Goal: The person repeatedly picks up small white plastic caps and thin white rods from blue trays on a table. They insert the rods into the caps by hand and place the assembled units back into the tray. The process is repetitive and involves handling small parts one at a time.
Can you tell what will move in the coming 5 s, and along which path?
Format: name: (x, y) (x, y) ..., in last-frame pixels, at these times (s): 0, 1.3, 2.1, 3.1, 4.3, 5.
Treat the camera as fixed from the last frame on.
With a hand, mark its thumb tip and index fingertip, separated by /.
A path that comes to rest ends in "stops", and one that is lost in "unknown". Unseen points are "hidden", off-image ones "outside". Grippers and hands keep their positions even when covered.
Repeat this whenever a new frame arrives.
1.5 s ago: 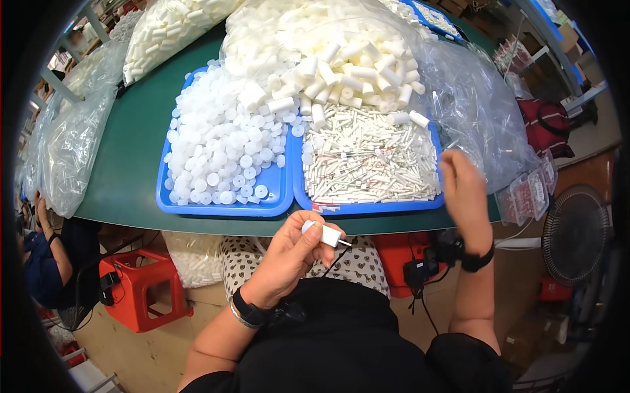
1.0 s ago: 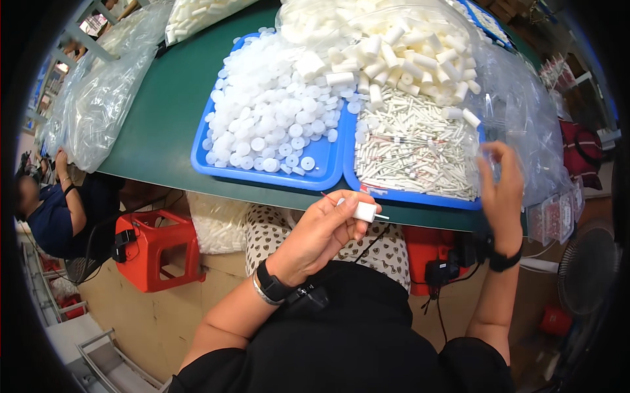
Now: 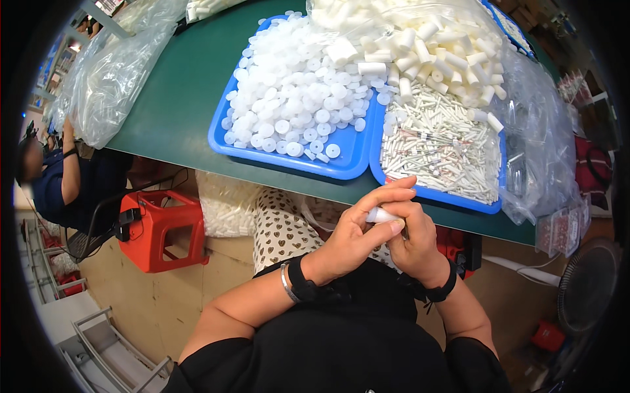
white cylinder assembly with cap and rod: (382, 217) (381, 210) (367, 208) hidden hidden hidden
left hand: (396, 227)/(412, 194) (367, 189)/(396, 174) (342, 177)/(381, 171) (345, 181)/(349, 169) (347, 163)/(377, 173) (346, 167)/(378, 177)
right hand: (382, 223)/(386, 211) (376, 214)/(383, 198) (376, 206)/(359, 212) (407, 164)/(400, 151) (395, 201)/(396, 187) (395, 200)/(394, 187)

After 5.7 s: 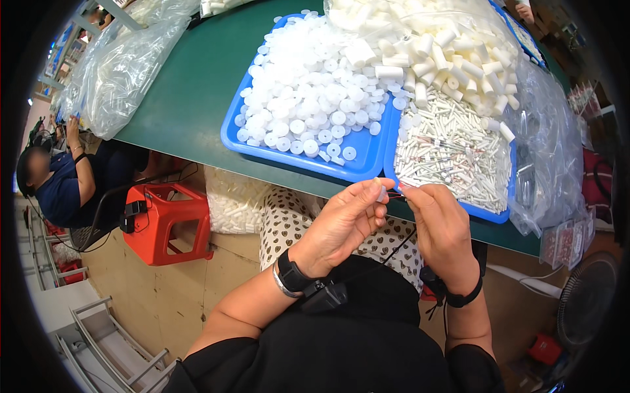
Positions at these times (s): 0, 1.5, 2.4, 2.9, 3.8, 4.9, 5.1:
translucent round cap: (382, 194) (382, 194) (391, 199) (394, 201) (376, 173) (391, 182) (382, 173)
thin white rod with wires: (402, 194) (412, 201) (405, 206) (401, 204) (396, 184) stops
left hand: (372, 180)/(392, 184) (373, 186)/(390, 183) (384, 190)/(397, 186) (386, 200)/(405, 199) (366, 174)/(378, 161) (385, 186)/(392, 168) (372, 174)/(386, 161)
right hand: (417, 209)/(410, 190) (412, 209)/(416, 205) (405, 210)/(410, 210) (403, 206)/(405, 208) (424, 180)/(425, 175) (411, 183)/(400, 190) (426, 110)/(426, 106)

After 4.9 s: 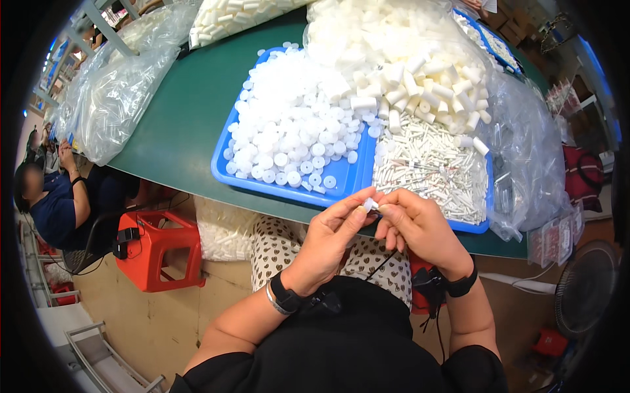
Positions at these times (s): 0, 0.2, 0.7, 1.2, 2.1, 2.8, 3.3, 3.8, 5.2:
translucent round cap: (369, 204) (360, 197) (351, 197) (374, 216) (369, 225) (357, 225) (353, 223) (364, 246) (356, 224)
thin white rod with wires: (378, 208) (378, 207) (370, 212) (384, 237) (388, 255) (391, 240) (390, 229) hidden hidden
white foam cylinder: (395, 121) (393, 116) (410, 142) (390, 222) (377, 240) (374, 234) (373, 226) (378, 247) (368, 233)
clear plastic tube: hidden hidden hidden hidden hidden (502, 180) (395, 230) hidden hidden
left hand: (363, 209)/(370, 191) (351, 199)/(364, 186) (339, 195)/(358, 184) (370, 214)/(382, 210) (376, 236)/(380, 216) (370, 217)/(379, 228) (370, 218)/(374, 217) (391, 258)/(402, 221) (342, 211)/(377, 204)
right hand: (387, 204)/(378, 211) (397, 135)/(398, 131) (412, 148)/(414, 139) (393, 226)/(385, 214) (421, 231)/(420, 221) (501, 188)/(508, 182) (388, 245)/(395, 227) (375, 250)/(375, 239) (359, 240)/(361, 225)

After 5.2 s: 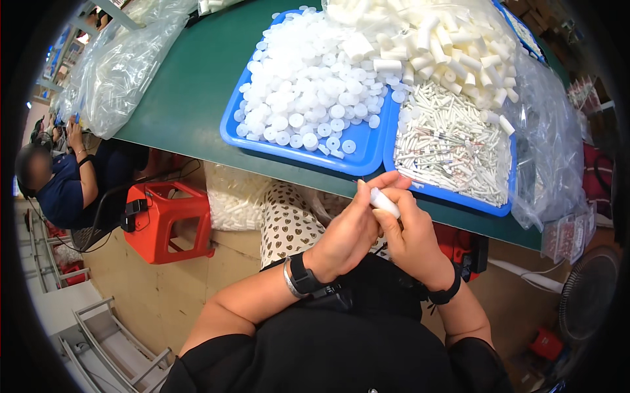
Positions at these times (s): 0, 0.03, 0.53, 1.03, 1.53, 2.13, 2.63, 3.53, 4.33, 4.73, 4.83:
white foam cylinder: (387, 205) (386, 205) (377, 215) hidden hidden hidden hidden hidden hidden hidden hidden
translucent round cap: hidden hidden hidden hidden hidden (368, 132) (379, 172) (393, 185) (385, 179) (365, 158) (368, 159)
thin white rod with wires: hidden hidden hidden hidden hidden hidden (409, 187) (401, 188) (402, 196) (389, 170) (392, 172)
left hand: (361, 179)/(399, 175) (360, 181)/(398, 175) (356, 183)/(391, 182) (343, 209)/(359, 225) (354, 156)/(357, 144) (369, 141)/(367, 130) (363, 153)/(389, 166) (386, 180)/(403, 182) (371, 172)/(385, 169) (356, 153)/(369, 142) (358, 153)/(370, 143)
right hand: (378, 212)/(381, 196) (377, 211)/(379, 196) (385, 206)/(361, 218) (359, 219)/(368, 211) (445, 165)/(443, 156) (438, 149)/(439, 144) (417, 196)/(422, 192) (407, 196)/(410, 192) (420, 159)/(418, 153) (421, 184)/(421, 178) (421, 185)/(422, 178)

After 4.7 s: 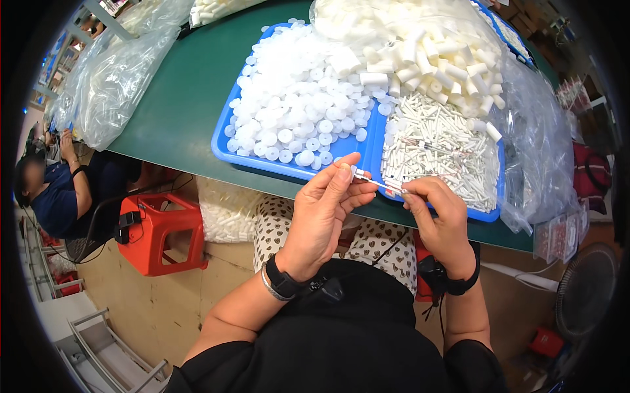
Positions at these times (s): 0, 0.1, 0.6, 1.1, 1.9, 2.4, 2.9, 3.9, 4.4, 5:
translucent round cap: (352, 172) (355, 173) (382, 190) (377, 189) (372, 187) (391, 208) (395, 215) (366, 206) (363, 209) (377, 232)
thin white rod with wires: (376, 183) (378, 185) (391, 195) (384, 195) (391, 200) (406, 229) (419, 244) (402, 220) (400, 213) hidden
white foam cylinder: (492, 132) (492, 132) (492, 132) (492, 132) (492, 131) (413, 207) (406, 228) (386, 214) (384, 210) (391, 235)
clear plastic tube: hidden hidden hidden hidden hidden hidden hidden (482, 200) (403, 214) hidden
left hand: (342, 168)/(356, 156) (345, 168)/(357, 156) (371, 189)/(382, 176) (369, 187)/(383, 180) (362, 181)/(375, 176) (383, 206)/(397, 197) (391, 211)/(401, 204) (380, 197)/(392, 209) (381, 208)/(387, 201) (403, 245)/(414, 208)
right hand: (408, 195)/(408, 189) (407, 197)/(408, 190) (396, 201)/(389, 196) (385, 203)/(389, 196) (493, 135)/(498, 124) (415, 217)/(411, 202) (413, 225)/(411, 219) (471, 192)/(476, 173) (400, 232)/(405, 211) (389, 242)/(388, 227)

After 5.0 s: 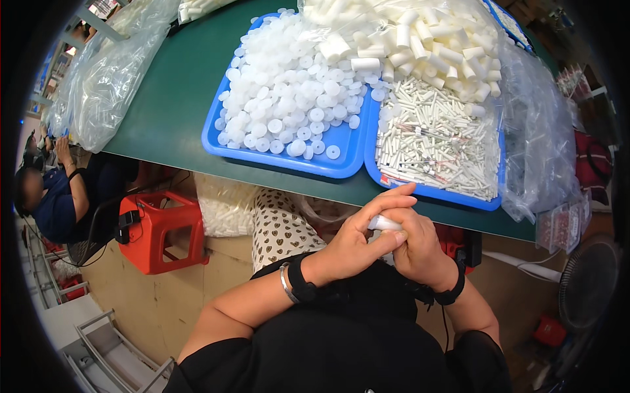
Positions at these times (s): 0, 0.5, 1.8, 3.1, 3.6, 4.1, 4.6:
translucent round cap: (373, 223) (373, 211) (357, 206) hidden hidden hidden hidden
white foam cylinder: (388, 225) (385, 214) (362, 220) hidden hidden hidden hidden
translucent round cap: hidden hidden hidden hidden (349, 148) (379, 182) (378, 183)
thin white rod with wires: hidden hidden hidden hidden (462, 153) (430, 174) (422, 184)
left hand: (400, 235)/(412, 196) (375, 197)/(405, 185) (338, 185)/(374, 175) (335, 153)/(333, 146) (347, 143)/(352, 137) (365, 174)/(378, 171) (368, 175)/(378, 171)
right hand: (386, 232)/(385, 217) (385, 220)/(386, 200) (376, 203)/(352, 217) (428, 157)/(431, 157) (452, 161)/(451, 151) (416, 181)/(411, 172) (407, 193)/(403, 183)

